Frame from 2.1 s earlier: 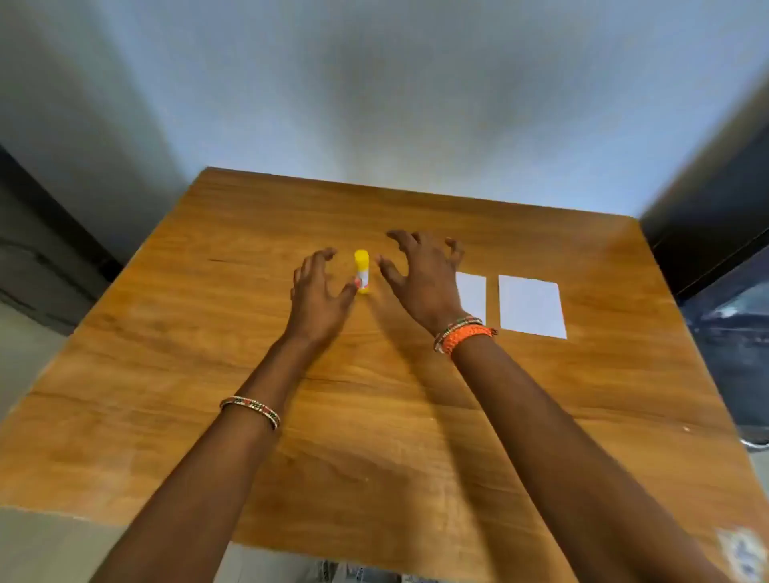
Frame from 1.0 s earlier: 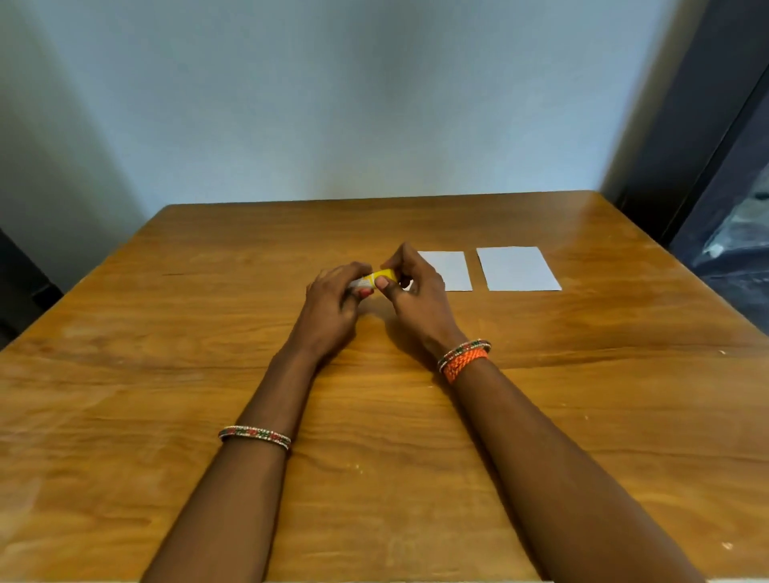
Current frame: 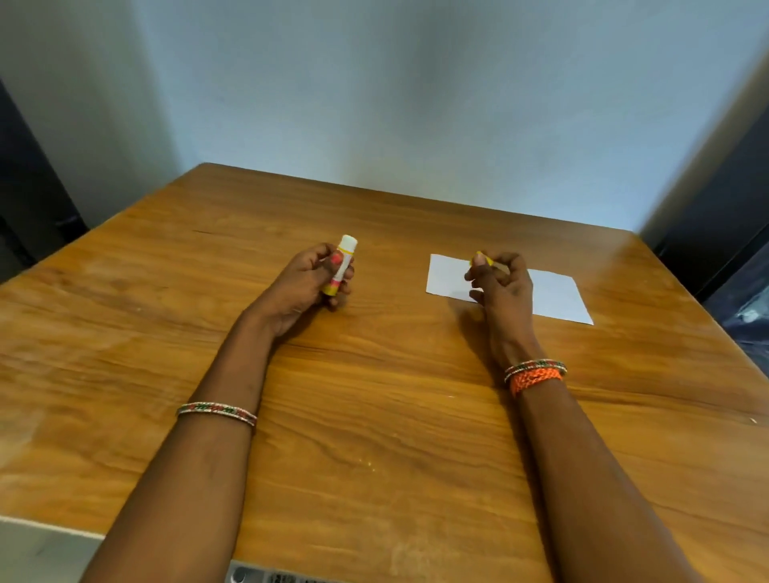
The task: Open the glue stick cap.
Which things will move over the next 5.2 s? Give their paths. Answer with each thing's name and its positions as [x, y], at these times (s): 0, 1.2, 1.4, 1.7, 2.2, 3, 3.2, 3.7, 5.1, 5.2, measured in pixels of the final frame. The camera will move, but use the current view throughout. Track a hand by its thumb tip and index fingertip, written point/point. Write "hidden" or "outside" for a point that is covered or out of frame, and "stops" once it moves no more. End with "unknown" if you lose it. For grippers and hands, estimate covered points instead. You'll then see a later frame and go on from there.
white glue stick with yellow base: [339, 266] [349, 241] [374, 240] [387, 245] [397, 243] [397, 245] [395, 247] [394, 240] [394, 251] [396, 252]
left hand: [344, 254]/[351, 258] [353, 238]/[348, 223] [369, 232]/[369, 224] [383, 237]/[390, 238] [391, 242]/[402, 234] [390, 245]/[394, 229] [390, 248]/[395, 227] [388, 241]/[385, 225] [390, 252]/[391, 236] [393, 254]/[398, 240]
right hand: [475, 256]/[481, 255] [352, 272]/[369, 243] [381, 266]/[401, 247] [387, 276]/[402, 262] [396, 262]/[420, 255] [405, 266]/[421, 259] [421, 255]/[411, 270] [401, 266]/[421, 257] [410, 268]/[411, 268] [424, 262]/[399, 279]

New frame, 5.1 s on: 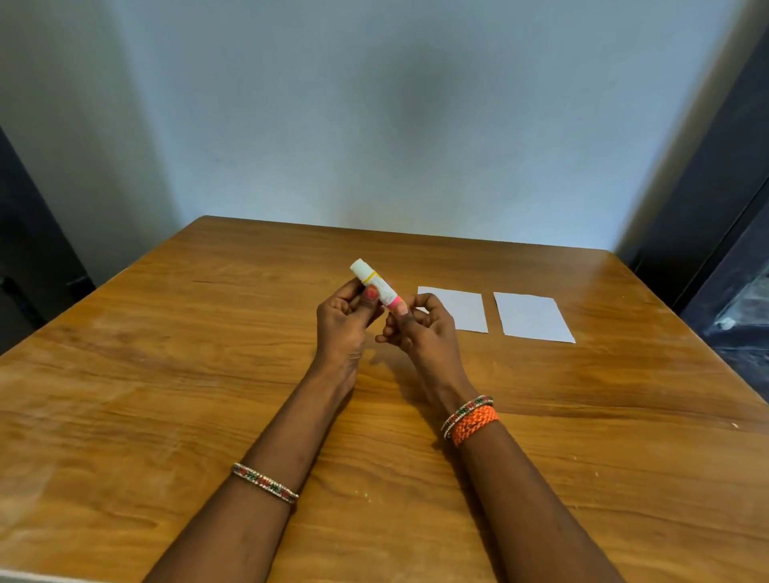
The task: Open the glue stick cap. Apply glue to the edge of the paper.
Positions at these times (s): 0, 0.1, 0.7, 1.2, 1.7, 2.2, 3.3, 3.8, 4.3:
white glue stick with yellow base: [380, 287] [382, 288] [386, 290] [406, 297] [523, 295] [526, 306] [439, 326] [418, 328] [426, 328]
white paper square: [458, 309] [458, 309] [458, 309] [458, 309] [461, 308] [464, 369] [443, 391] stops
left hand: [376, 289]/[376, 274] [379, 290]/[383, 277] [386, 297]/[396, 288] [406, 305]/[408, 290] [457, 313]/[459, 285] [453, 378]/[466, 358] [422, 396]/[409, 370] stops
right hand: [396, 302]/[396, 302] [407, 296]/[386, 313] [409, 302]/[398, 312] [429, 291]/[404, 296] [528, 289]/[514, 291] [516, 294]/[515, 300] [425, 331]/[427, 330] [404, 336]/[409, 333] [413, 337]/[416, 331]

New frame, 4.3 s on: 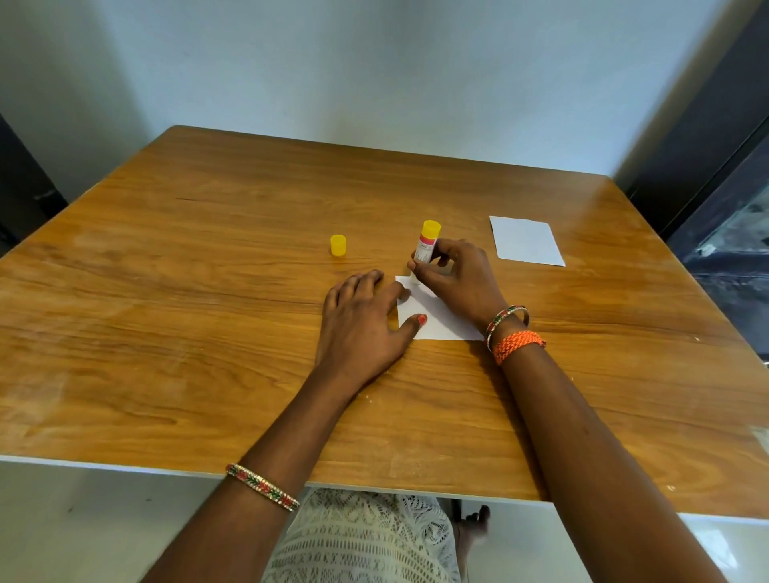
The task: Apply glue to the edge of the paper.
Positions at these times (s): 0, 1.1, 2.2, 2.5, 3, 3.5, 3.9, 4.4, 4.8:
white glue stick with yellow base: [424, 250] [453, 252] [489, 258] [492, 266] [494, 282] [498, 295] [498, 303] [537, 284] [531, 286]
white paper square: [434, 311] [434, 311] [434, 311] [434, 311] [434, 311] [434, 311] [434, 311] [440, 322] [444, 325]
left hand: [418, 313]/[404, 289] [420, 313]/[404, 290] [420, 312]/[405, 290] [421, 312]/[404, 290] [421, 312]/[404, 290] [420, 312]/[404, 290] [421, 312]/[404, 290] [412, 299]/[402, 301] [432, 329]/[446, 313]
right hand: [411, 258]/[413, 253] [441, 261]/[444, 250] [478, 262]/[480, 250] [480, 270]/[481, 258] [482, 289]/[484, 274] [484, 302]/[484, 287] [483, 310]/[482, 298] [525, 283]/[516, 280] [519, 285]/[513, 282]

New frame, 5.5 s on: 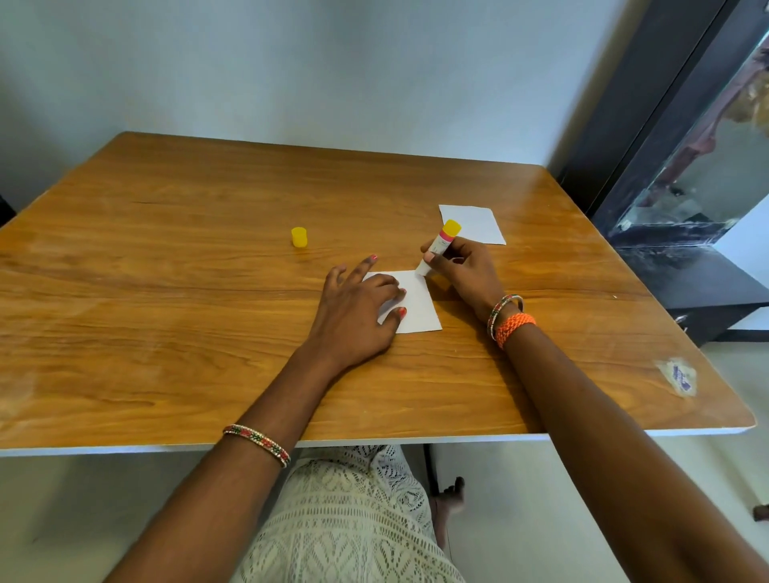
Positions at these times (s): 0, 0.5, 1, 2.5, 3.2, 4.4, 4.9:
white glue stick with yellow base: [437, 249] [433, 250] [437, 259] [453, 288] [457, 281] [449, 266] [448, 279]
left hand: [405, 305]/[405, 285] [404, 307]/[405, 286] [404, 308]/[404, 286] [392, 301]/[400, 288] [407, 304]/[388, 292] [408, 306]/[404, 290] [408, 306]/[403, 289]
right hand: [428, 252]/[427, 244] [424, 255]/[422, 247] [426, 265]/[423, 256] [440, 288]/[432, 284] [443, 278]/[440, 270] [437, 273]/[437, 256] [434, 288]/[431, 274]

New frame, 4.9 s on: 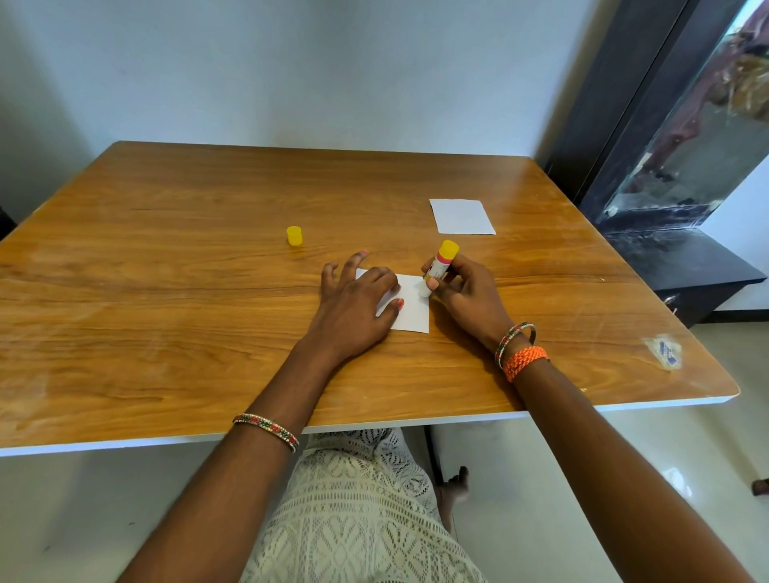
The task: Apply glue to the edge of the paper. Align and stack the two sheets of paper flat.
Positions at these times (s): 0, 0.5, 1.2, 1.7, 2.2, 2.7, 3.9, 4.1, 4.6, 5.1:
white glue stick with yellow base: [439, 267] [440, 286] [482, 277] [465, 238] [395, 203] [378, 204] [358, 210] stops
white paper square: [461, 216] [461, 216] [461, 216] [461, 216] [461, 216] [461, 216] [457, 215] [455, 210] [459, 199] [438, 266]
left hand: [402, 297]/[397, 281] [401, 297]/[396, 285] [402, 300]/[393, 270] [329, 248]/[323, 247] [334, 239]/[337, 246] [313, 237]/[308, 223] [378, 233]/[397, 236] [427, 213]/[443, 218] [449, 201]/[441, 213] [398, 259]/[396, 271]
right hand: [427, 278]/[423, 265] [429, 298]/[424, 281] [476, 277]/[467, 272] [454, 236]/[453, 230] [395, 191]/[390, 204] [372, 208]/[369, 199] [451, 223]/[480, 216] [457, 222]/[479, 220] [467, 205]/[474, 199] [461, 261]/[460, 269]

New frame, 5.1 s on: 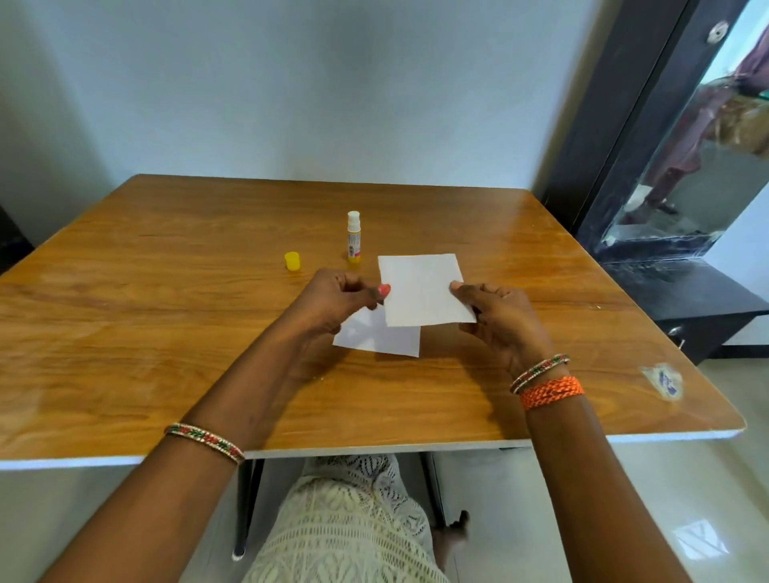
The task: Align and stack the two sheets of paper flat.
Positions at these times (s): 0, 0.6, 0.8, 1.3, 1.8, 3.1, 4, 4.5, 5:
white paper square: [424, 290] [396, 308] [392, 311] [382, 315] [378, 318] stops
left hand: [386, 283]/[384, 294] [337, 329]/[341, 298] [340, 330]/[342, 299] [342, 330]/[343, 299] [335, 326]/[345, 303] [345, 335]/[347, 307] [346, 334]/[349, 308] [346, 334]/[347, 307] [348, 335]/[340, 295]
right hand: [450, 286]/[450, 293] [417, 303]/[427, 310] [414, 304]/[427, 313] [408, 305]/[412, 314] [406, 306]/[408, 317] [402, 314]/[416, 326] [409, 316]/[420, 328] [440, 325]/[438, 314] [392, 317]/[425, 307]

